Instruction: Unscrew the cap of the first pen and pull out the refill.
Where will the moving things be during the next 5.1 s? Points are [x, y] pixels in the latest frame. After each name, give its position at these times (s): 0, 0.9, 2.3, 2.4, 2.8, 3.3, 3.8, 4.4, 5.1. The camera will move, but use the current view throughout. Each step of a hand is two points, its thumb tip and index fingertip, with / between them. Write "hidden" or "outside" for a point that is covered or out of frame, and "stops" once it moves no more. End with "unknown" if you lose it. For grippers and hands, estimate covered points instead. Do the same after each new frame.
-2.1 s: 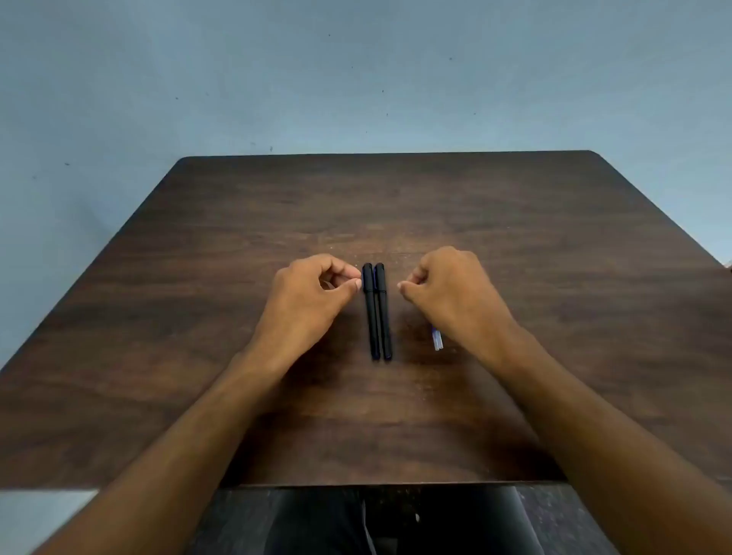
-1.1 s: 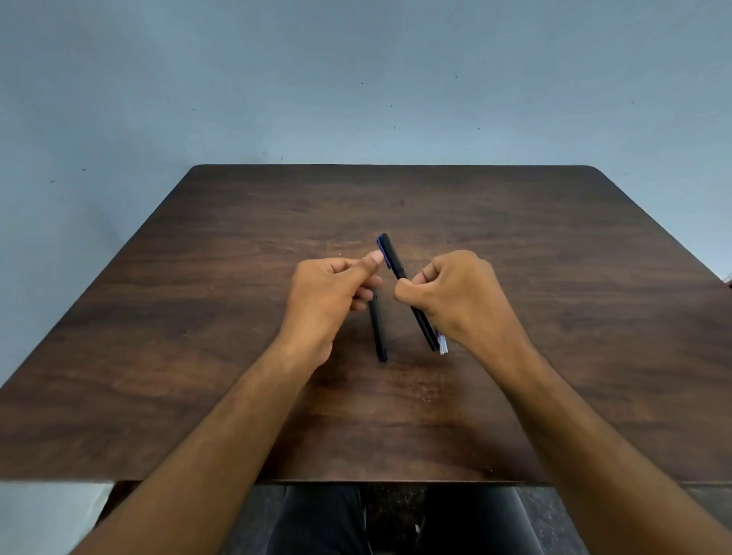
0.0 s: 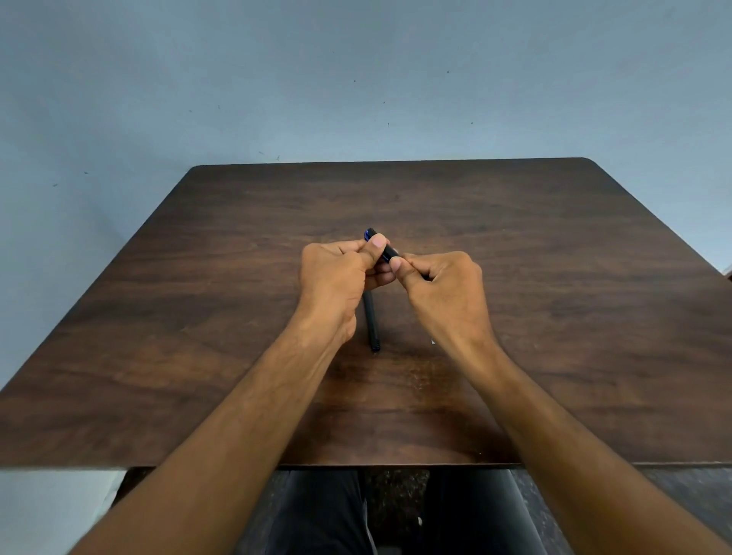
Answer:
black pen barrel: [421, 274] [414, 284] [402, 308] [403, 308] [402, 307] [397, 305] stops
black pen cap: [380, 244] [328, 232] hidden hidden hidden hidden hidden hidden hidden
black pen grip with blue tip: hidden [381, 260] [364, 256] [363, 255] [363, 256] [359, 252] [358, 253] stops
left hand: [380, 244]/[385, 251] [330, 225]/[331, 241] [366, 255]/[374, 252] [368, 252]/[370, 254] [350, 256]/[369, 245] [357, 253]/[366, 245] [349, 256]/[365, 245] [354, 253]/[367, 246] [355, 250]/[359, 249]
right hand: [398, 255]/[391, 282] [395, 281]/[381, 291] [380, 277]/[366, 287] [378, 277]/[365, 284] [379, 277]/[366, 281] [374, 273]/[361, 280] [376, 272]/[361, 286] [374, 271]/[361, 286] [370, 275]/[357, 280]

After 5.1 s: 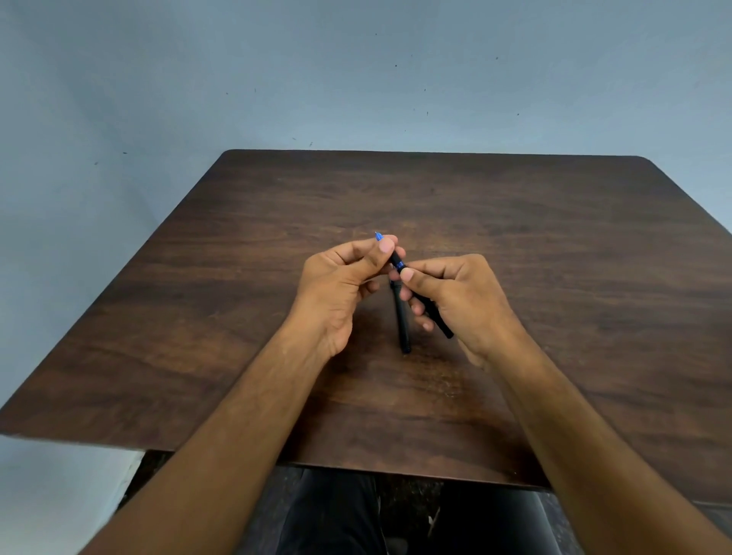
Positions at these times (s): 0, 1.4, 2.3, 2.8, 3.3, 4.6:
black pen barrel: [429, 306] [432, 315] [427, 319] [426, 319] [428, 321] [449, 322]
black pen grip with blue tip: [390, 251] [344, 263] [348, 290] hidden hidden [336, 294]
left hand: [392, 246]/[396, 245] [359, 254]/[345, 261] [364, 301]/[337, 292] [382, 280]/[377, 277] [384, 270]/[387, 272] [373, 224]/[370, 235]
right hand: [406, 272]/[391, 277] [402, 286]/[395, 291] [395, 290]/[390, 297] [394, 289]/[388, 295] [395, 291]/[389, 297] [418, 290]/[410, 297]

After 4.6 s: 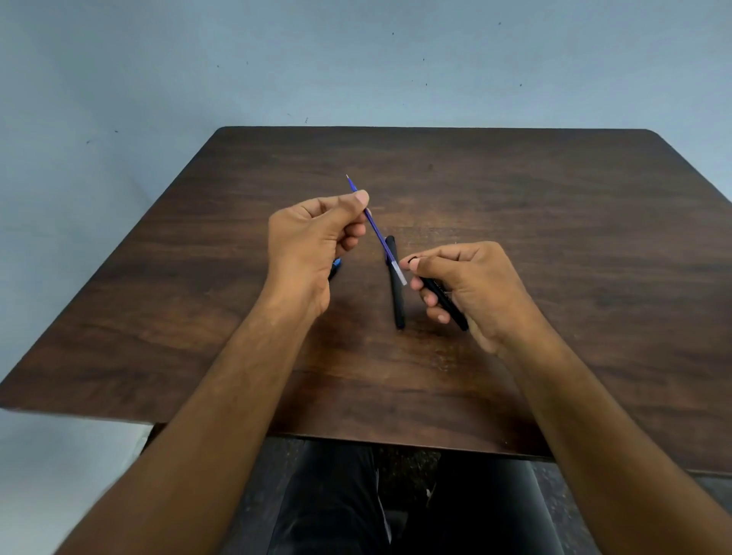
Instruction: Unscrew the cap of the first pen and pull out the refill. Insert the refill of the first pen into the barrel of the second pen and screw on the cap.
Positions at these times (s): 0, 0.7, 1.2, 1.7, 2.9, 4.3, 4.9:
black pen barrel: [443, 298] [445, 291] [429, 293] [406, 294] [409, 288] [417, 262] [406, 262]
blue ink refill: [376, 230] [365, 245] [330, 258] [304, 244] hidden [290, 281] [290, 281]
left hand: [366, 198]/[363, 210] [364, 206]/[361, 218] [335, 215]/[332, 227] [312, 244]/[302, 247] [359, 238]/[348, 241] [427, 269]/[418, 250] [416, 269]/[409, 251]
right hand: [412, 266]/[404, 273] [417, 258]/[407, 265] [401, 261]/[390, 268] [384, 263]/[369, 272] [388, 254]/[377, 261] [452, 268]/[474, 278] [447, 269]/[476, 270]

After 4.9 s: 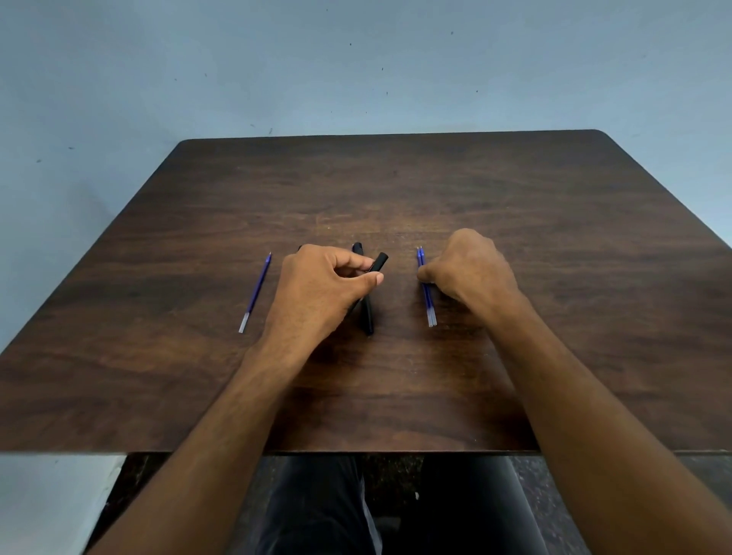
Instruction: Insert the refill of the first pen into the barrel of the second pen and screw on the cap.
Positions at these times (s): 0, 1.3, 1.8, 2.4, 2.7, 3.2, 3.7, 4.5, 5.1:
black pen barrel: [372, 269] [353, 280] [352, 274] [343, 275] [323, 273] [260, 267] [258, 266] [283, 268] [283, 270]
black pen grip with blue tip: [297, 285] [297, 285] [297, 285] [297, 285] [297, 285] [297, 285] [297, 283] [355, 238] [333, 251]
blue ink refill: [426, 287] [421, 223] [388, 239] [373, 251] [352, 248] [284, 239] [286, 240] [319, 254] hidden
left hand: [381, 275]/[374, 259] [362, 280]/[371, 264] [356, 277]/[363, 259] [345, 277]/[349, 261] [324, 274]/[327, 259] [265, 269]/[262, 255] [259, 266]/[260, 251] [289, 274]/[290, 251] [295, 274]/[296, 253]
right hand: [414, 273]/[441, 273] [422, 224]/[419, 232] [371, 256]/[374, 267] [392, 239]/[392, 245] [369, 237]/[374, 252] [317, 268]/[316, 267] [293, 290]/[283, 282] [347, 248]/[344, 238] [334, 261]/[331, 248]

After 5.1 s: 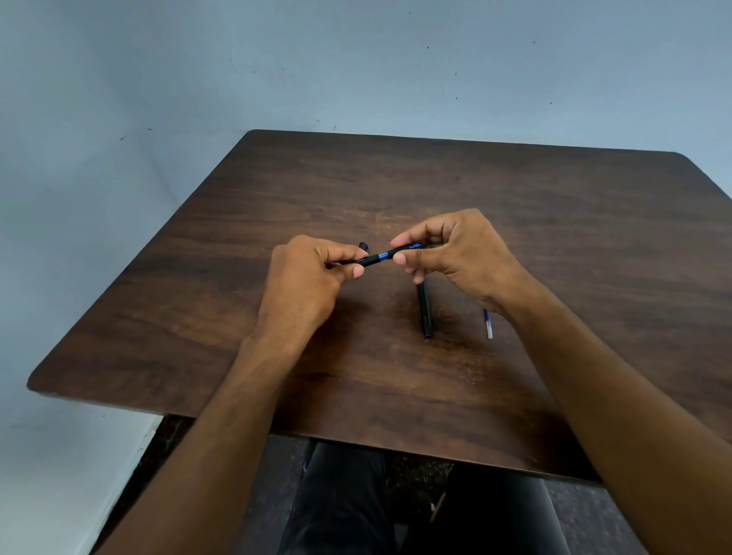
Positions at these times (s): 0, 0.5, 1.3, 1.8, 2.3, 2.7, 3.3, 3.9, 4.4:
black pen grip with blue tip: [399, 251] [400, 251] [394, 253] [393, 253] [391, 256] [392, 256] [389, 256] [380, 254] [383, 254]
left hand: [360, 269]/[362, 248] [362, 268]/[366, 247] [354, 269]/[360, 250] stops
right hand: [400, 260]/[397, 247] [396, 256]/[396, 254] [404, 241]/[408, 257] [399, 249]/[405, 253] [396, 238]/[403, 257] [397, 230]/[406, 272] [391, 233]/[404, 273] [386, 237]/[396, 264] [388, 234]/[410, 266]

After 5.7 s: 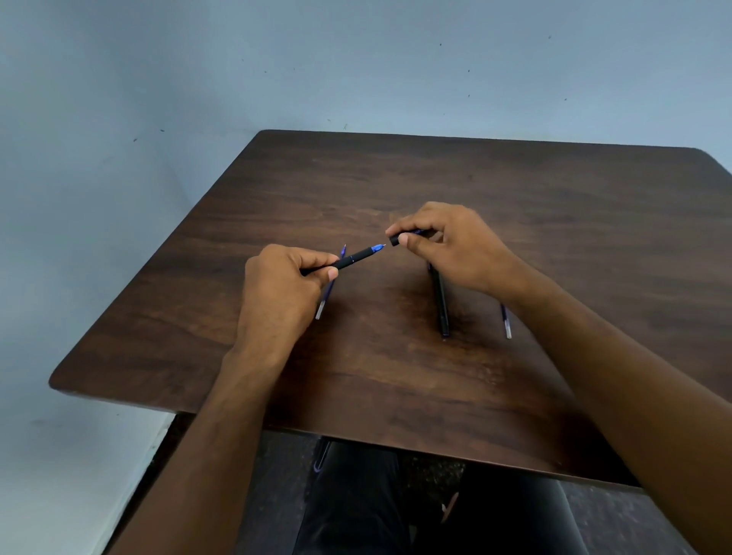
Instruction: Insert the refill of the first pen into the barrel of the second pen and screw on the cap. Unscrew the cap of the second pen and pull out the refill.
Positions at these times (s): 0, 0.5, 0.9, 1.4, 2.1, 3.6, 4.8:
black pen barrel: [319, 269] [343, 264] [359, 258] [369, 261] [385, 293] [391, 306] [391, 306]
black pen cap: [411, 236] [402, 236] [396, 236] [389, 237] [387, 254] hidden hidden
black capped pen: [440, 292] [440, 292] [440, 292] [440, 292] [440, 292] [468, 282] [481, 242]
left hand: [331, 267]/[333, 253] [357, 261]/[363, 263] [355, 255]/[362, 260] [378, 258]/[363, 280] [402, 267]/[369, 269] [424, 243]/[421, 250] [425, 221]/[422, 231]
right hand: [406, 236]/[390, 233] [406, 231]/[387, 227] [397, 231]/[383, 209] [387, 235]/[370, 221] [444, 209]/[430, 214] [440, 273]/[450, 286] [449, 243]/[442, 254]

